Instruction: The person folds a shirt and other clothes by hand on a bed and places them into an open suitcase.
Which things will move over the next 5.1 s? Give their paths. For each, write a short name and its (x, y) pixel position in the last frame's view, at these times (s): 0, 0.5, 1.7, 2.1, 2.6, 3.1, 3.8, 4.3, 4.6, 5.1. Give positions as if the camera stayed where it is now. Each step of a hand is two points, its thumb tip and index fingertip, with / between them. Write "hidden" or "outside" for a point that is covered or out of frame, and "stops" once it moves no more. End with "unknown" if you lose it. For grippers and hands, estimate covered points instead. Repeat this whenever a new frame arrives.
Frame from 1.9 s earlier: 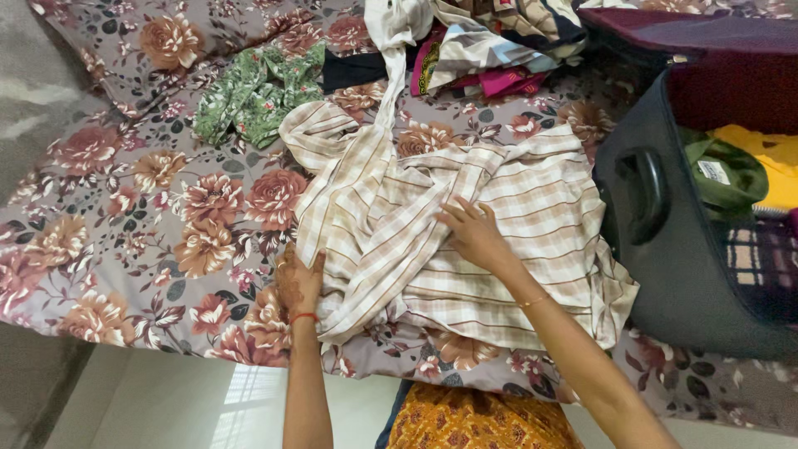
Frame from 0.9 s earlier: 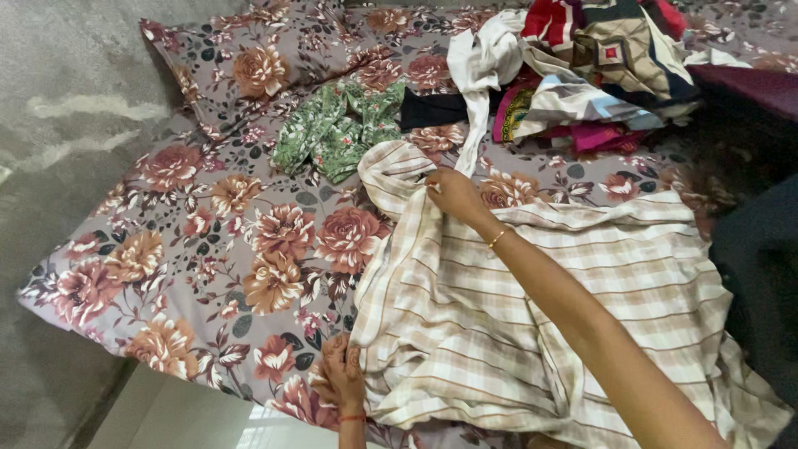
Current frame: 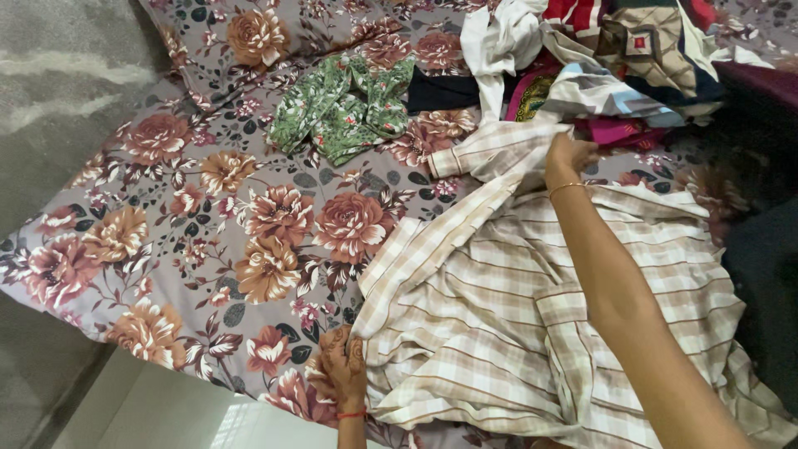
beige and white plaid shirt: (542, 312) (543, 306) (531, 302) (532, 296) (540, 300) (535, 308) (541, 315) (552, 325) (565, 336) (567, 342)
left hand: (358, 339)/(354, 330) (361, 328)/(354, 327) (407, 294)/(386, 263) (405, 294)/(382, 266) (348, 360)/(365, 337) (370, 446)/(368, 408) (344, 361)/(335, 348) (475, 441)/(494, 408) outside/(504, 421) outside/(489, 447)
right hand: (564, 137)/(592, 144) (457, 207)/(455, 204) (475, 212)/(476, 199) (474, 207)/(481, 181) (537, 432)/(495, 357) (551, 411)/(532, 405) outside/(557, 415) outside outside outside

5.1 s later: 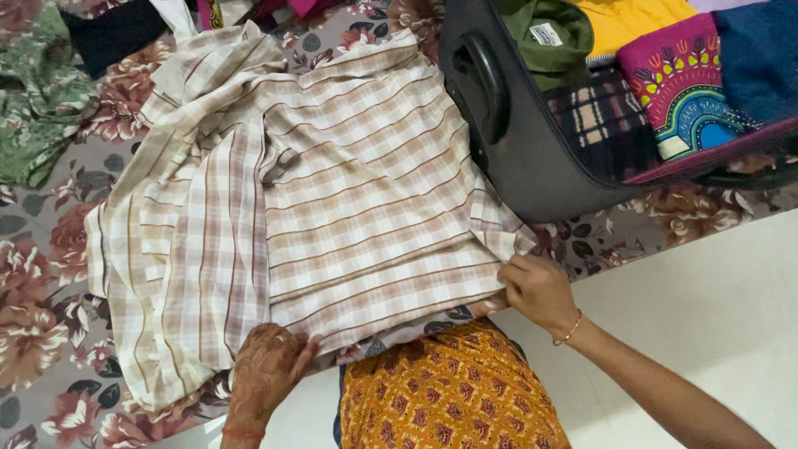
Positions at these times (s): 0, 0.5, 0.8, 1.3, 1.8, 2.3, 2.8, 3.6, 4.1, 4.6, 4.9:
left hand: (317, 341)/(304, 335) (347, 347)/(335, 322) (346, 348)/(333, 312) (341, 348)/(331, 316) (343, 362)/(341, 352) (273, 314)/(243, 297) (230, 359)/(203, 350) (223, 334)/(207, 324) (270, 321)/(265, 307) (211, 323)/(172, 325) (250, 292)/(207, 282)
right hand: (507, 278)/(503, 275) (515, 264)/(511, 237) (515, 248)/(524, 233) (528, 263)/(528, 245) (536, 268)/(547, 241) (414, 279)/(406, 259) (258, 336)/(235, 336) (251, 254)/(247, 219) (220, 278)/(213, 281) (297, 141)/(297, 110) (245, 208)/(224, 182)

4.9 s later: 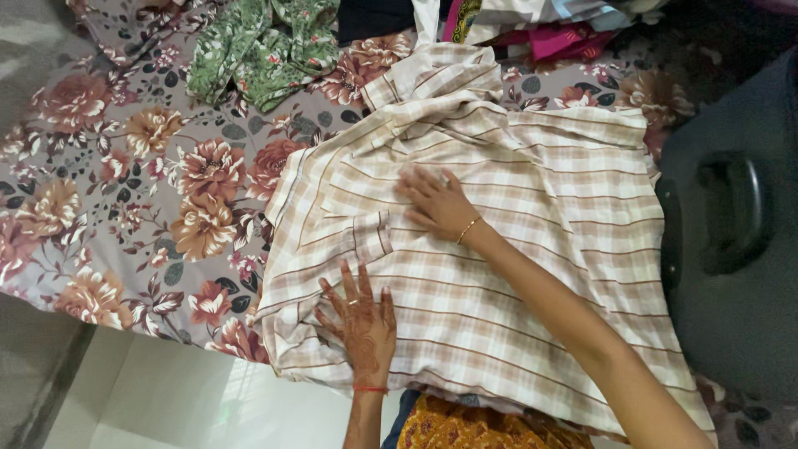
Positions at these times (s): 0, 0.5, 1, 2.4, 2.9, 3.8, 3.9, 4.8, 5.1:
beige and white plaid shirt: (468, 256) (464, 253) (453, 239) (469, 220) (464, 239) (467, 245) (468, 246) (452, 253) (455, 244)
left hand: (384, 293)/(357, 266) (394, 287)/(374, 264) (421, 132)/(386, 91) (442, 193)/(434, 164) (417, 262)/(401, 229) (376, 280)/(362, 255) (379, 266)/(367, 240) (262, 195)/(244, 181) (349, 198)/(342, 170)
right hand: (410, 215)/(404, 185) (468, 145)/(467, 138) (600, 141)/(601, 126) (564, 192)/(592, 166) (535, 279)/(564, 246) (576, 328)/(608, 300) stops

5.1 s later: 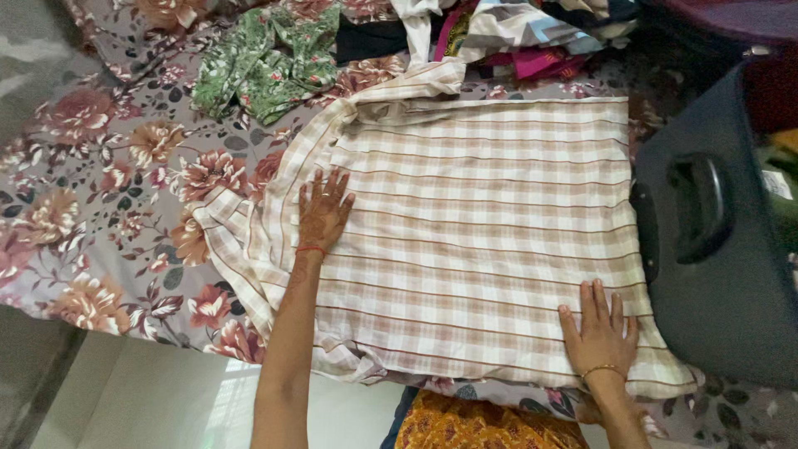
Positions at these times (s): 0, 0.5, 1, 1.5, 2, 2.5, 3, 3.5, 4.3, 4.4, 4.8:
beige and white plaid shirt: (449, 237) (449, 235) (454, 234) (453, 238) (461, 237) (446, 249) (463, 244) (454, 242) (452, 219) (445, 218) (450, 201)
left hand: (349, 198)/(341, 173) (458, 290)/(457, 255) (419, 346)/(408, 301) (384, 373)/(398, 335) (369, 367)/(385, 322) (289, 377)/(327, 352) (352, 303)/(352, 287) (382, 414)/(368, 356) (361, 264)/(354, 261) (367, 259)/(362, 252) (398, 264)/(398, 231)
right hand: (563, 311)/(588, 283) (501, 318)/(520, 285) (580, 351)/(611, 317) (575, 384)/(556, 343) (620, 386)/(630, 351) (658, 430)/(622, 400) (642, 350)/(638, 327) (649, 359)/(642, 336) (623, 292)/(629, 282) (621, 278)/(628, 270) (617, 278)/(632, 247)

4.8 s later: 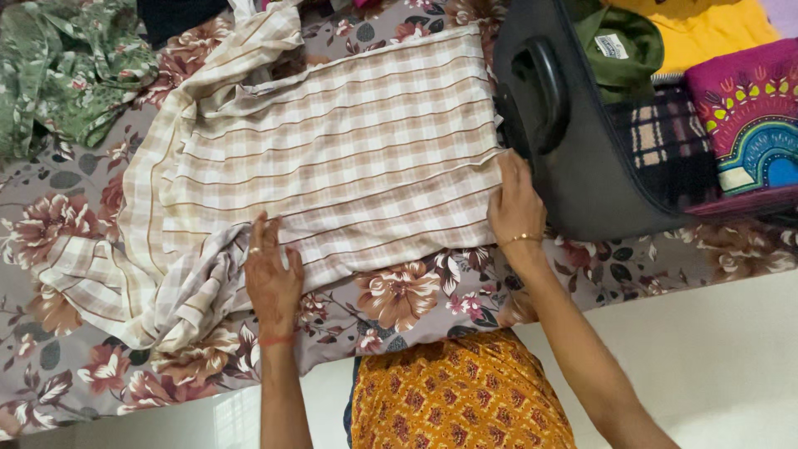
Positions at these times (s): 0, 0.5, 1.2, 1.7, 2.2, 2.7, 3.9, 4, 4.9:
beige and white plaid shirt: (318, 168) (326, 179) (333, 206) (330, 208) (335, 204) (344, 203) (341, 191) (335, 192) (311, 189)
left hand: (292, 251)/(277, 217) (280, 304)/(286, 264) (258, 344)/(272, 301) (333, 278)/(312, 249) (335, 272)/(313, 244) (335, 268)/(314, 242) (109, 304)/(103, 301) (105, 302)/(89, 303) (81, 310)/(65, 317)
right hand: (501, 190)/(504, 156) (505, 240)/(473, 212) (499, 317)/(488, 258) (427, 261)/(425, 225) (148, 341)/(132, 304) (173, 134)/(157, 123) (231, 96)/(225, 85) (252, 74)/(260, 50) (113, 171)/(98, 171)

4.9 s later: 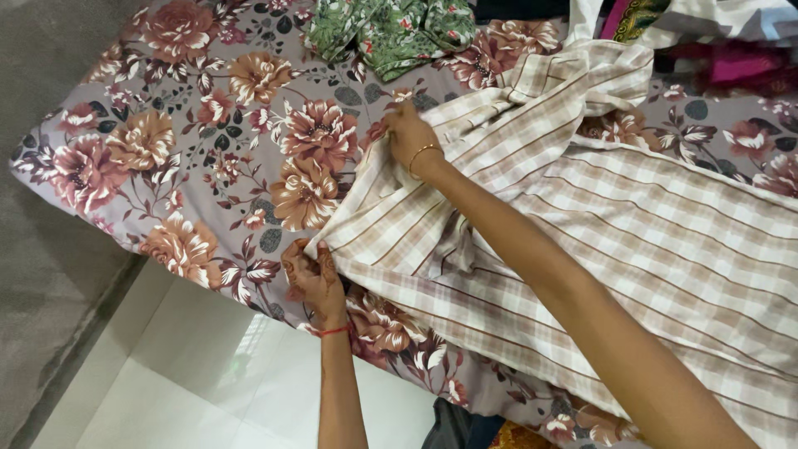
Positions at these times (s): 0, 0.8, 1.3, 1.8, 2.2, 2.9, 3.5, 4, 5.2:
beige and white plaid shirt: (574, 256) (573, 284) (575, 281) (581, 275) (581, 285) (581, 290) (573, 282) (580, 291) (573, 282)
left hand: (322, 244)/(308, 241) (320, 261)/(311, 247) (313, 263)/(317, 248) (312, 247)/(307, 234) (309, 247)/(285, 234) (460, 299)/(424, 270) (466, 299)/(427, 270) (459, 299)/(422, 274) (437, 299)/(419, 272)
right hand: (396, 132)/(386, 126) (504, 244)/(493, 251) (558, 144)/(536, 109) (527, 386)/(503, 351) (517, 403)/(497, 380) (515, 361)/(500, 326) (553, 137)/(535, 107) (634, 307)/(633, 308) (695, 440)/(682, 405)

